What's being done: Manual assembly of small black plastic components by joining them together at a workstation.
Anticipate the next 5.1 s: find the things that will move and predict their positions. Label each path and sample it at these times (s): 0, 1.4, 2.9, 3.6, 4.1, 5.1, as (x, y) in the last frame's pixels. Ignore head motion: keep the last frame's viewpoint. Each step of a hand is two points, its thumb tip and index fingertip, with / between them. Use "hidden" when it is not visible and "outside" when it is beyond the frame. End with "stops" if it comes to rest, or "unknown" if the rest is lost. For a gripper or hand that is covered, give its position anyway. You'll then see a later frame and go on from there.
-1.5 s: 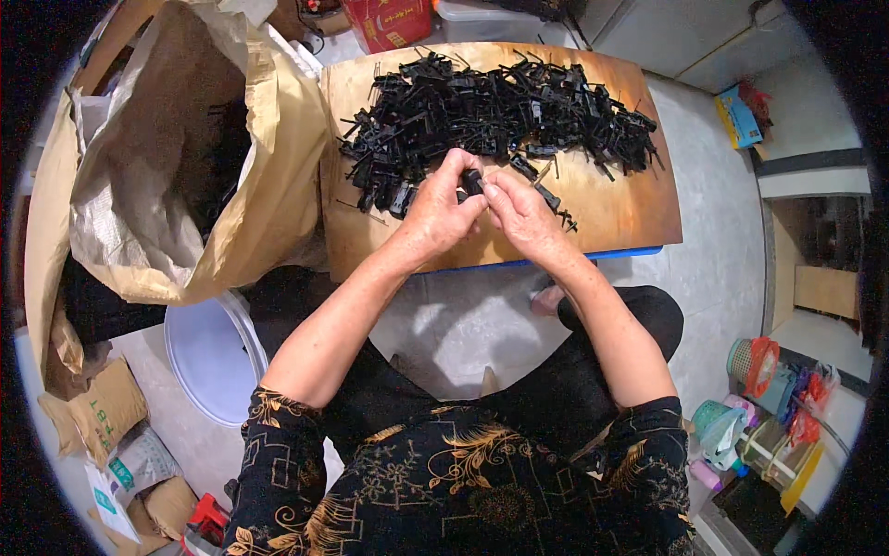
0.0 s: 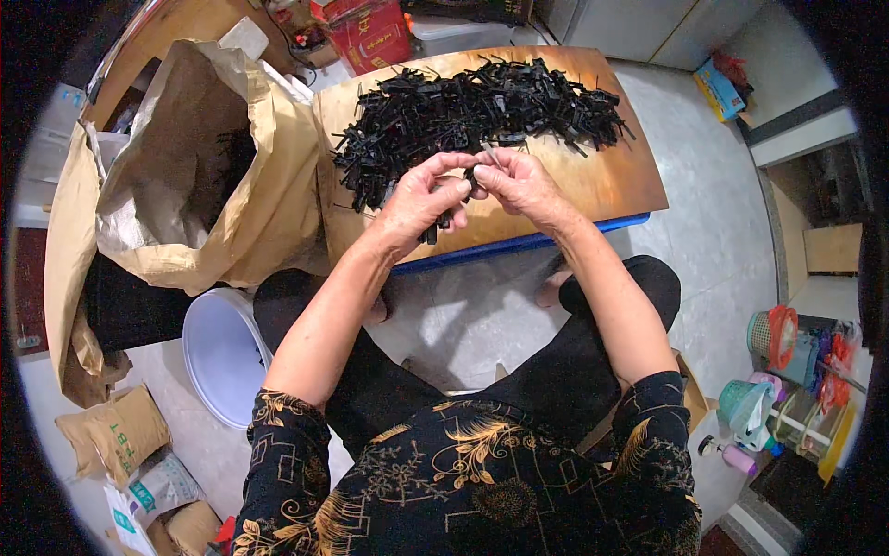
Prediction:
small metal blade tool: (490, 154) (447, 175) hidden hidden hidden hidden
black plastic component: (471, 178) (437, 171) hidden hidden hidden hidden
black plastic component: (517, 175) (517, 175) (470, 173) (446, 163) (452, 165) (427, 146)
left hand: (468, 185)/(474, 166) (441, 178)/(444, 152) (455, 151)/(474, 162) (445, 173)/(446, 152) (452, 172)/(453, 152) (429, 147)/(427, 126)
right hand: (475, 171)/(467, 172) (450, 164)/(441, 164) (490, 173)/(480, 153) (468, 166)/(461, 150) (454, 157)/(448, 151) (456, 150)/(454, 144)

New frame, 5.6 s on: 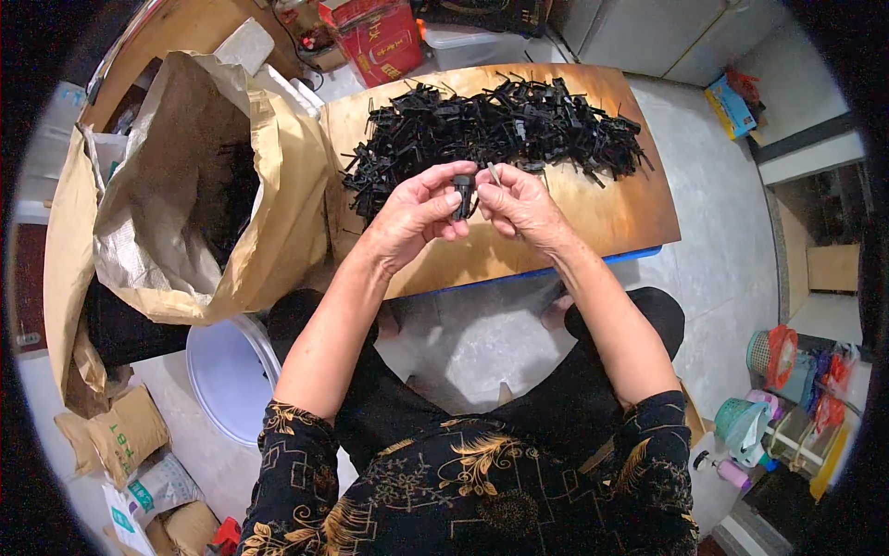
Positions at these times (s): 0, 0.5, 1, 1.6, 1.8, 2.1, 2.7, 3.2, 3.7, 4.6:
small metal blade tool: (493, 174) (484, 187) hidden hidden hidden hidden (498, 193) hidden hidden (497, 179)
black plastic component: (463, 195) (462, 203) (456, 197) (447, 188) (440, 206) (445, 232) (447, 242) hidden hidden (436, 225)
black plastic component: (514, 183) (514, 183) (514, 183) (514, 183) (514, 183) (523, 185) (470, 188) (467, 192) (468, 197) (453, 183)
left hand: (463, 195)/(473, 171) (479, 220)/(479, 188) (471, 210)/(464, 193) (459, 200)/(448, 184) (444, 172)/(442, 187) (458, 192)/(460, 197) (487, 198)/(479, 176) (483, 198)/(476, 179) (485, 211)/(479, 193) (456, 182)/(461, 159)
right hand: (481, 184)/(479, 187) (470, 201)/(473, 210) (472, 198)/(467, 215) (464, 193)/(463, 206) (521, 183)/(519, 168) (536, 193)/(539, 182) (492, 208)/(492, 209) (493, 198)/(486, 200) (488, 203)/(485, 214) (489, 186)/(483, 192)

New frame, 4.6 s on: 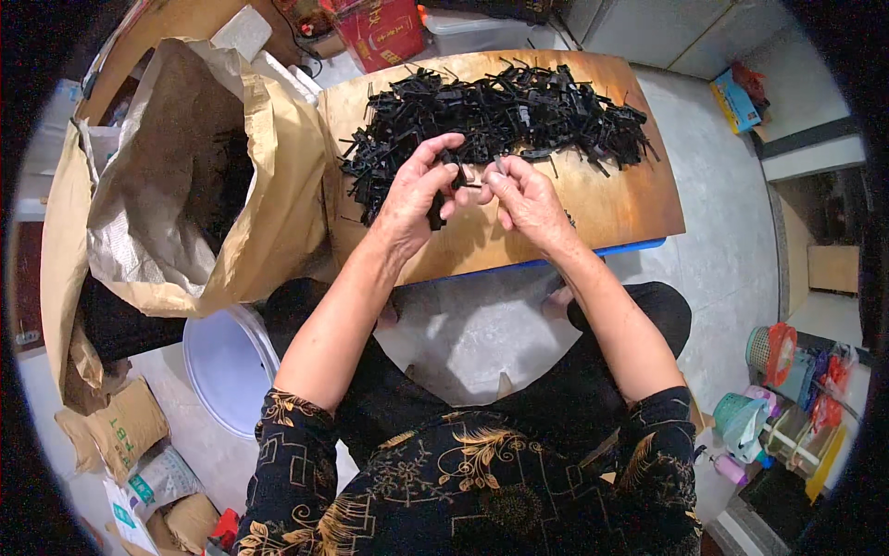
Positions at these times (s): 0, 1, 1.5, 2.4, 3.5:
small metal blade tool: (499, 165) (510, 181) (498, 179) (477, 175) (559, 163)
black plastic component: (436, 213) (451, 241) hidden hidden (449, 248)
black plastic component: (454, 170) (488, 208) (488, 185) (473, 169) hidden
left hand: (456, 168)/(462, 145) (490, 200)/(504, 183) (488, 198)/(495, 174) (474, 185)/(476, 160) (479, 186)/(485, 185)
right hand: (491, 173)/(484, 179) (492, 193)/(481, 182) (495, 174)/(487, 178) (480, 176)/(468, 171) (553, 177)/(553, 174)

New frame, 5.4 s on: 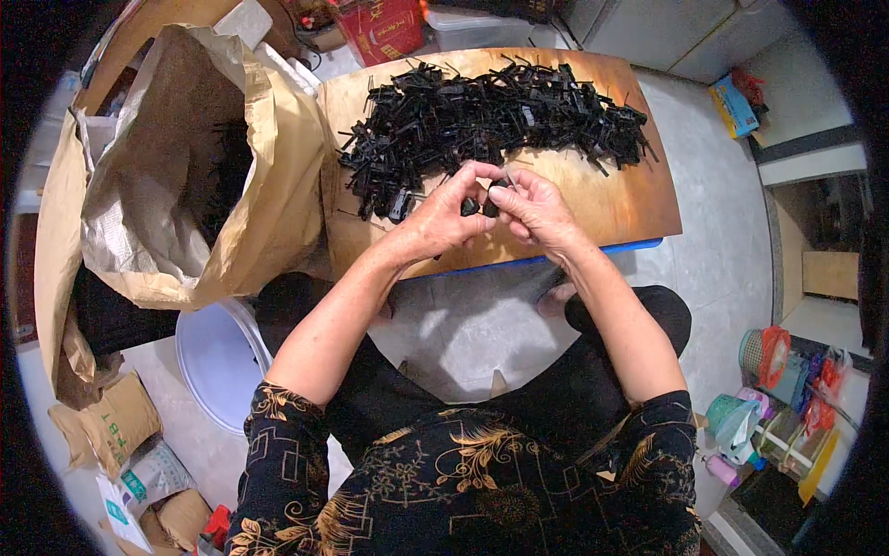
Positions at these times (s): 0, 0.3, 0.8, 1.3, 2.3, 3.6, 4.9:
small metal blade tool: (508, 178) (508, 171) (493, 181) (486, 178) (510, 165) hidden hidden
black plastic component: (469, 207) (464, 199) (458, 189) (455, 191) (437, 221) hidden hidden
black plastic component: (495, 196) (493, 189) (487, 173) (481, 170) (464, 163) (461, 184) (218, 342)
left hand: (497, 221)/(498, 176) (496, 207)/(500, 174) (490, 190)/(491, 165) (484, 187)/(484, 162) (460, 167)/(459, 149) (474, 198)/(472, 176) (228, 337)/(216, 325)
right hand: (493, 188)/(495, 184) (498, 176)/(491, 180) (498, 178)/(490, 169) (488, 177)/(483, 166) (493, 180)/(490, 175) (480, 187)/(475, 207) (581, 155)/(592, 145)

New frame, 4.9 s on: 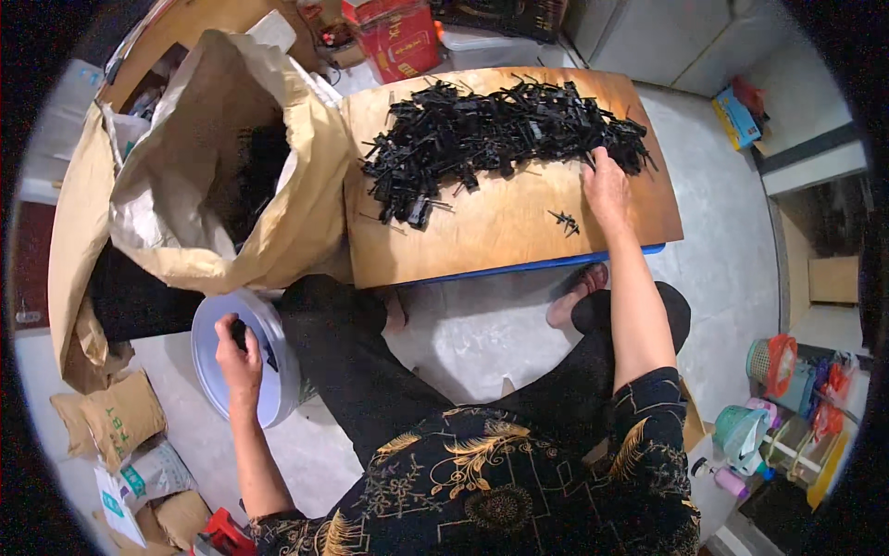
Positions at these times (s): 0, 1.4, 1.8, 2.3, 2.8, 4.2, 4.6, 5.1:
small metal blade tool: hidden (513, 166) (505, 166) (486, 182) (482, 182) (522, 176) hidden hidden
black plastic component: hidden (502, 199) (489, 189) (477, 176) (475, 177) (498, 207) (473, 189) (471, 192)
left hand: (246, 331)/(235, 318) (494, 213)/(505, 164) (489, 194)/(487, 168) (482, 190)/(482, 167) (480, 191)/(481, 170) (499, 211)/(504, 181) (488, 208)/(487, 183) (483, 208)/(479, 189)
right hand: (584, 167)/(594, 156) (514, 175)/(504, 188) (498, 179)/(487, 183) (491, 175)/(479, 170) (483, 179)/(476, 172) (505, 192)/(504, 202) (495, 190)/(486, 203) (485, 196)/(479, 211)

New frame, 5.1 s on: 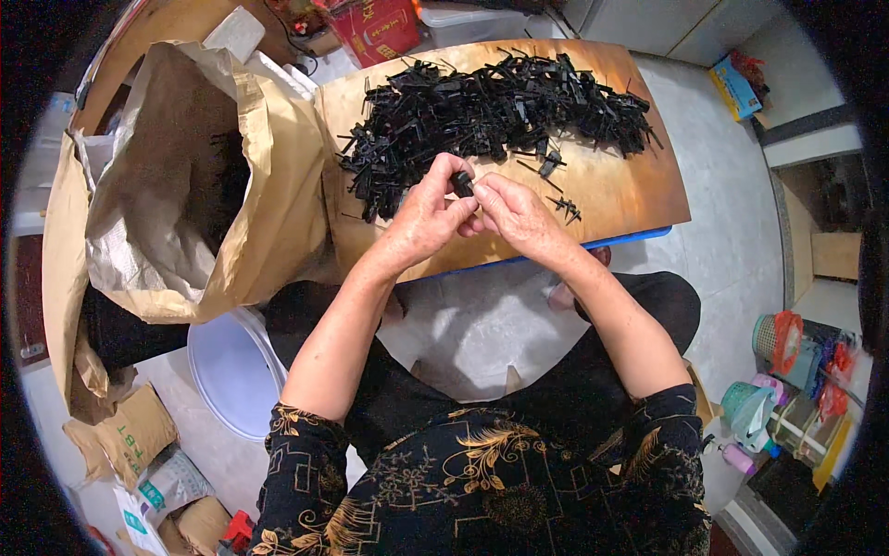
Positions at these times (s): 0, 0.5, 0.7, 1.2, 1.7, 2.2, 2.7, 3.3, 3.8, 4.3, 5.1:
black plastic component: (463, 183) (448, 171) (443, 187) (449, 228) (455, 230) (443, 231) hidden hidden hidden (443, 234) hidden
black plastic component: hidden hidden hidden (525, 168) (491, 177) (471, 173) (472, 182) (476, 180) (453, 158) (481, 190) (477, 196)
left hand: (477, 200)/(472, 178) (462, 176)/(455, 168) (439, 157)/(441, 167) (473, 195)/(476, 184) (481, 177)/(492, 171) (477, 188)/(467, 166) (483, 197)/(472, 168) (479, 198)/(479, 172) (464, 171)/(455, 146) (478, 191)/(481, 165) (495, 213)/(491, 185)
right hand: (478, 188)/(473, 203) (494, 180)/(501, 179) (548, 186)/(559, 178) (529, 181)/(533, 181) (509, 205)/(510, 200) (497, 201)/(494, 187) (487, 185)/(473, 175) (481, 184)/(474, 170) (482, 175)/(475, 169) (506, 186)/(498, 180) (498, 199)/(494, 219)

